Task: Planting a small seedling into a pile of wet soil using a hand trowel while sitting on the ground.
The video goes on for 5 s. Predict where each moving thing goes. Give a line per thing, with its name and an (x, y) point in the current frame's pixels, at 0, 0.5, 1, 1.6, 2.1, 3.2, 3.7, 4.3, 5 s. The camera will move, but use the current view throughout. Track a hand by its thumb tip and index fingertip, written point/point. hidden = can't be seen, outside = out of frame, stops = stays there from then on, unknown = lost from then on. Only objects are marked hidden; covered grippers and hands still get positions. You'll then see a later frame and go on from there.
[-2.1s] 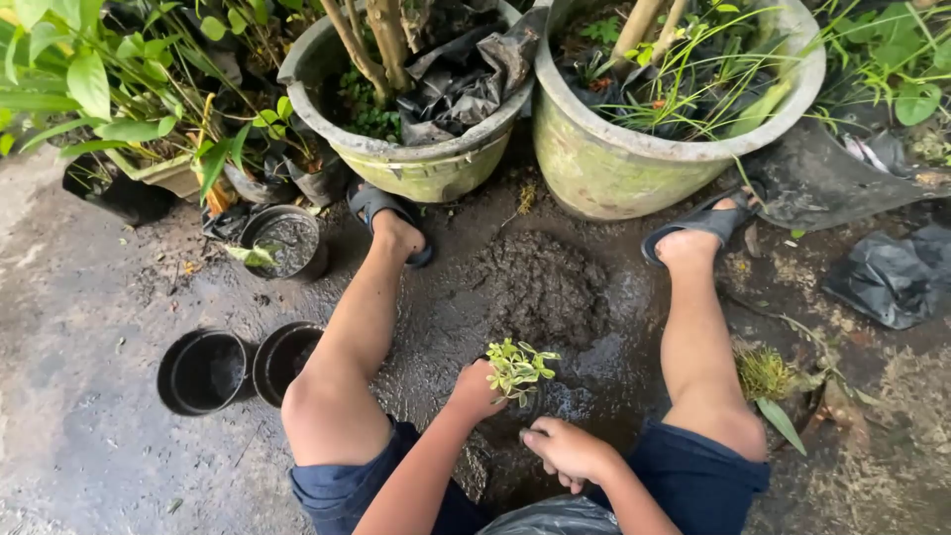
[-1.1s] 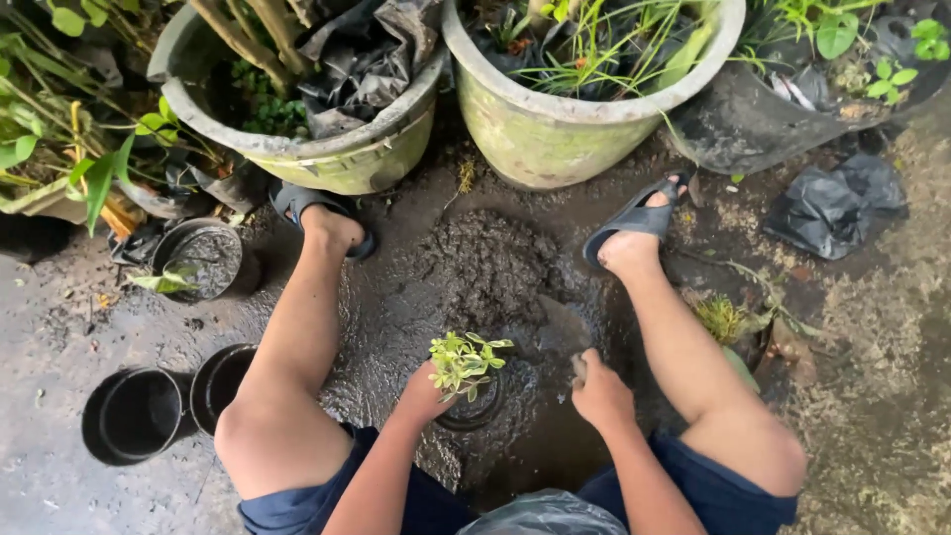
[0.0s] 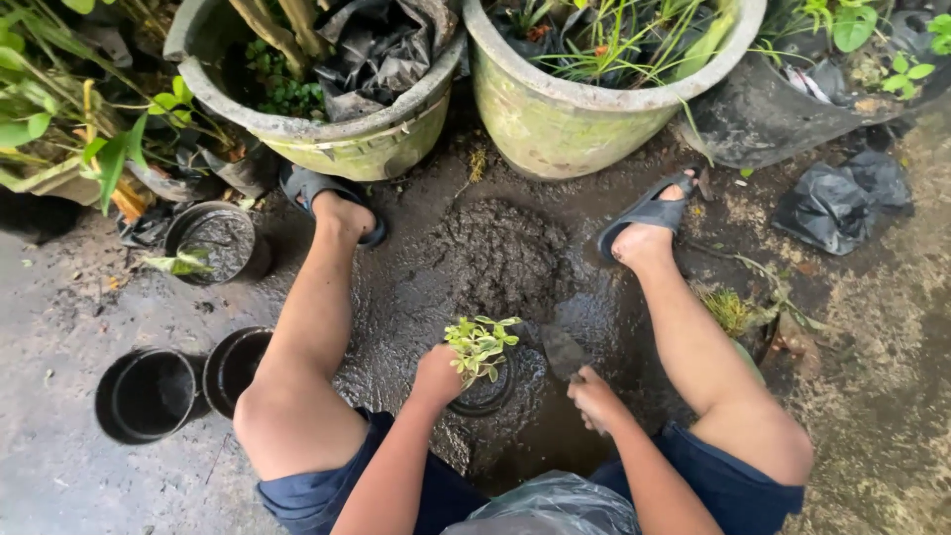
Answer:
variegated green seedling: (480, 346) (463, 343) (469, 342) (465, 344) (464, 350) (459, 352) (462, 352) (464, 351) (470, 353)
metal hand trowel: (562, 354) (546, 340) (518, 387) (506, 381) (496, 392) (498, 397) (494, 411) stops
left hand: (474, 363)/(460, 369) (465, 364)/(451, 361) (466, 364)/(463, 354) (464, 360)/(465, 349) (469, 362)/(456, 360) stops
right hand: (571, 391)/(578, 379) (557, 374)/(554, 365) (540, 428)/(538, 410) (530, 425)/(526, 411) (514, 431)/(510, 419) (540, 435)/(532, 433) (525, 452)/(524, 440) (531, 448)/(518, 440) (530, 444)/(510, 421)

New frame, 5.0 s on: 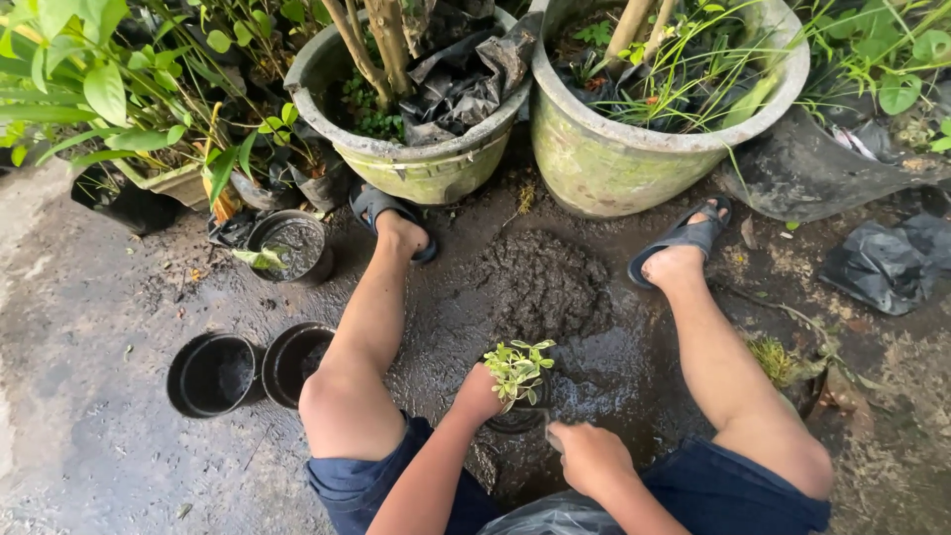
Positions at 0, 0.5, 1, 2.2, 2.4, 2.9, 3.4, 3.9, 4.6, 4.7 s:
metal hand trowel: (539, 418) (541, 420) (542, 414) (565, 399) (558, 396) (545, 404) (545, 405) (546, 408) (573, 368) (571, 366)
left hand: (520, 382)/(507, 377) (518, 384)/(508, 378) (515, 381)/(507, 375) (499, 386)/(498, 380) (502, 384)/(498, 382) (512, 381)/(499, 392) (501, 385)/(502, 379) (501, 388)/(502, 383) (497, 380)/(495, 371) (496, 376)/(493, 366)
right hand: (575, 459)/(556, 436) (582, 456)/(564, 445) (582, 449)/(573, 447) (591, 449)/(582, 429) (573, 443)/(572, 427) (549, 444)/(552, 420) (555, 444)/(554, 416) (552, 449)/(553, 428) (590, 397)/(582, 401) (583, 393)/(577, 402)

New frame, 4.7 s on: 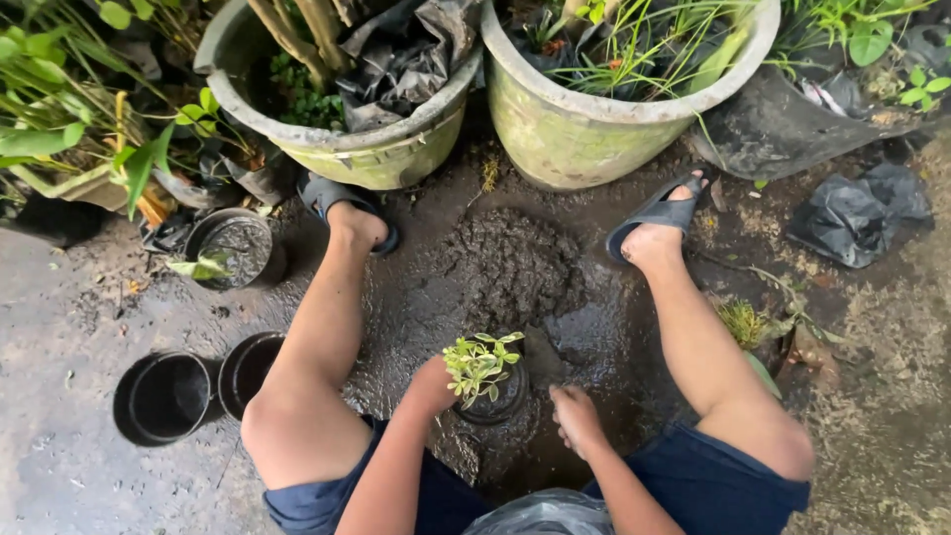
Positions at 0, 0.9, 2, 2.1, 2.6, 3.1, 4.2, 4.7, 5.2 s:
variegated green seedling: (480, 364) (477, 390) (481, 371) (482, 370) (488, 370) (492, 372) (502, 374) (511, 374) (499, 381)
metal hand trowel: (544, 361) (531, 345) (535, 402) (537, 406) (519, 409) (519, 410) (496, 428) (493, 430) (502, 437)
left hand: (468, 378)/(465, 366) (466, 347)/(466, 339) (461, 392)/(460, 394) (468, 391)/(463, 392) (465, 389)/(461, 398) (469, 388)/(462, 396) (484, 394)/(479, 390) (487, 388)/(485, 386) (472, 409)/(484, 390)
right hand: (557, 389)/(551, 398) (538, 364)/(548, 365) (552, 443)/(545, 420) (559, 448)/(548, 423) (530, 439)/(526, 419) (527, 432)/(527, 416) (520, 436)/(521, 431) (516, 435)/(516, 430) (522, 441)/(518, 449)

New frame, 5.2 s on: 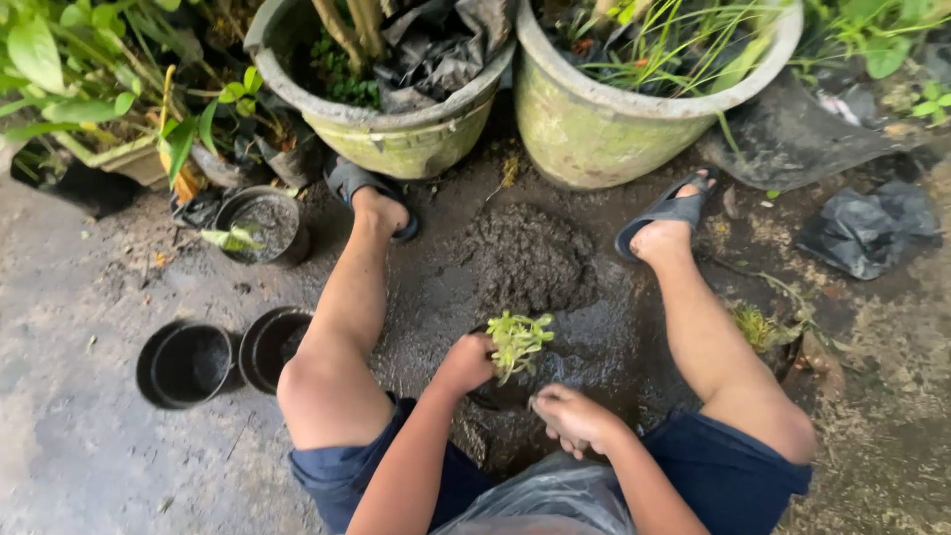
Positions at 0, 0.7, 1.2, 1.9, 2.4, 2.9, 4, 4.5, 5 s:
metal hand trowel: (520, 394) (589, 346) (576, 336) (583, 328) (560, 379) (552, 364) (534, 373) (526, 390) (517, 395)
left hand: (490, 368)/(502, 352) (491, 342)/(501, 328) (499, 304)/(506, 294) (492, 321)/(497, 316) (501, 347)/(492, 342) (488, 356)/(480, 348) (500, 354)/(479, 352) (497, 360)/(485, 346) (494, 361)/(486, 350)
right hand: (540, 397)/(534, 407) (616, 393)/(612, 380) (564, 350)/(568, 343) (595, 362)/(596, 349) (583, 411)/(582, 396) (562, 412)/(560, 384) (540, 396)/(544, 381) (544, 421)/(542, 408) (537, 416)/(534, 416)

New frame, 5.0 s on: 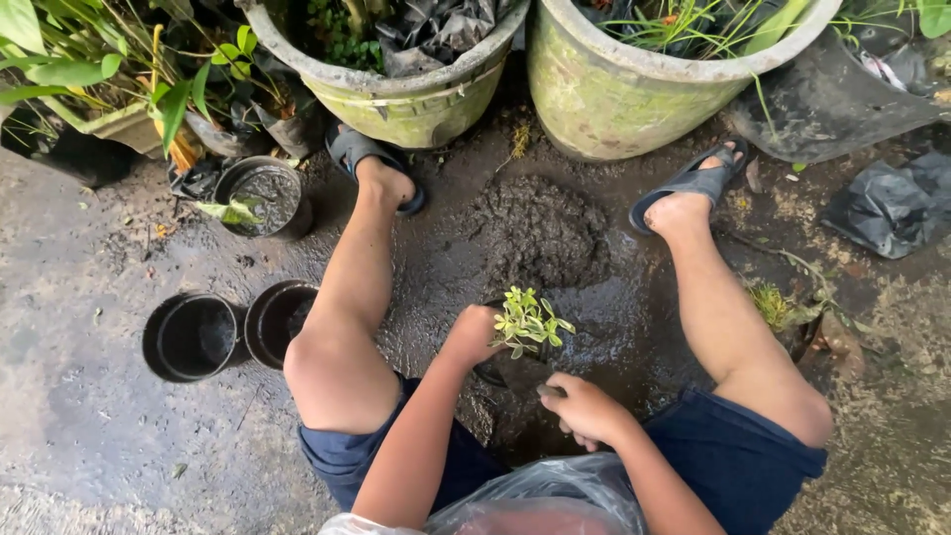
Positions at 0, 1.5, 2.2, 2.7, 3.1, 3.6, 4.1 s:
metal hand trowel: (529, 377) (519, 378) (536, 378) (622, 326) (614, 270) (587, 320) (554, 288)
left hand: (504, 343)/(496, 332) (496, 334)/(506, 323) (500, 331)/(503, 322) (492, 321)/(502, 297) (495, 265)/(490, 262) (508, 236)/(509, 219) (505, 264)/(507, 260)
right hand: (549, 399)/(546, 399) (541, 401)/(539, 396) (557, 401)/(556, 396) (644, 378)/(643, 366) (613, 317)/(628, 302) (588, 351)/(595, 349) (553, 310)/(558, 313)

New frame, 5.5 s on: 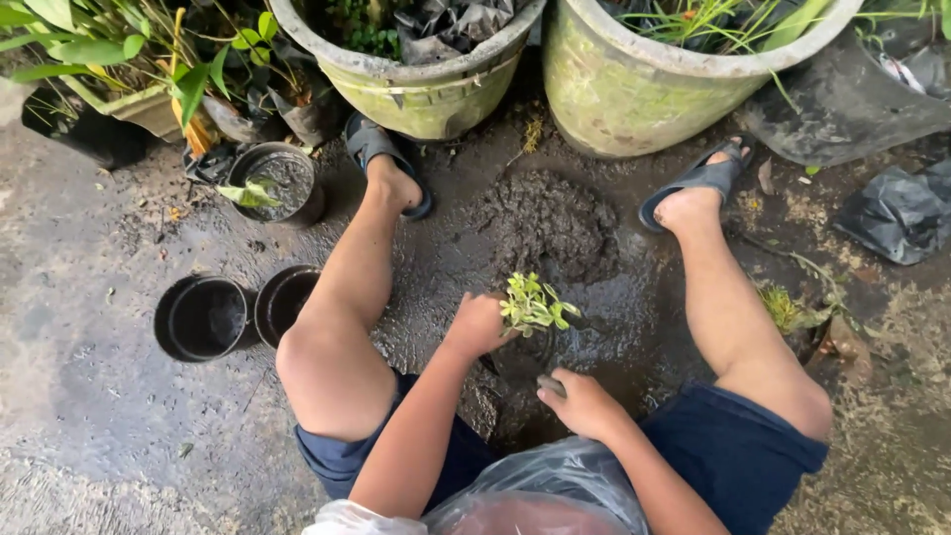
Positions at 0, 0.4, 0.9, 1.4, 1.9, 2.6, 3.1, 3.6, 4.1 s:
variegated green seedling: (536, 305) (534, 307) (534, 309) (533, 309) (537, 309) (533, 315) (535, 313) (534, 319) (529, 331)
metal hand trowel: (528, 367) (520, 374) (524, 366) (536, 364) (531, 360) (527, 366) (530, 370) (529, 373) (562, 343)
right hand: (546, 395)/(553, 391) (543, 386)/(549, 406) (547, 377)/(551, 399) (558, 378)/(572, 378) (547, 376)/(562, 377) (550, 367)/(553, 379) (548, 370)/(550, 382) (565, 380)/(566, 394) (586, 383)/(577, 344)

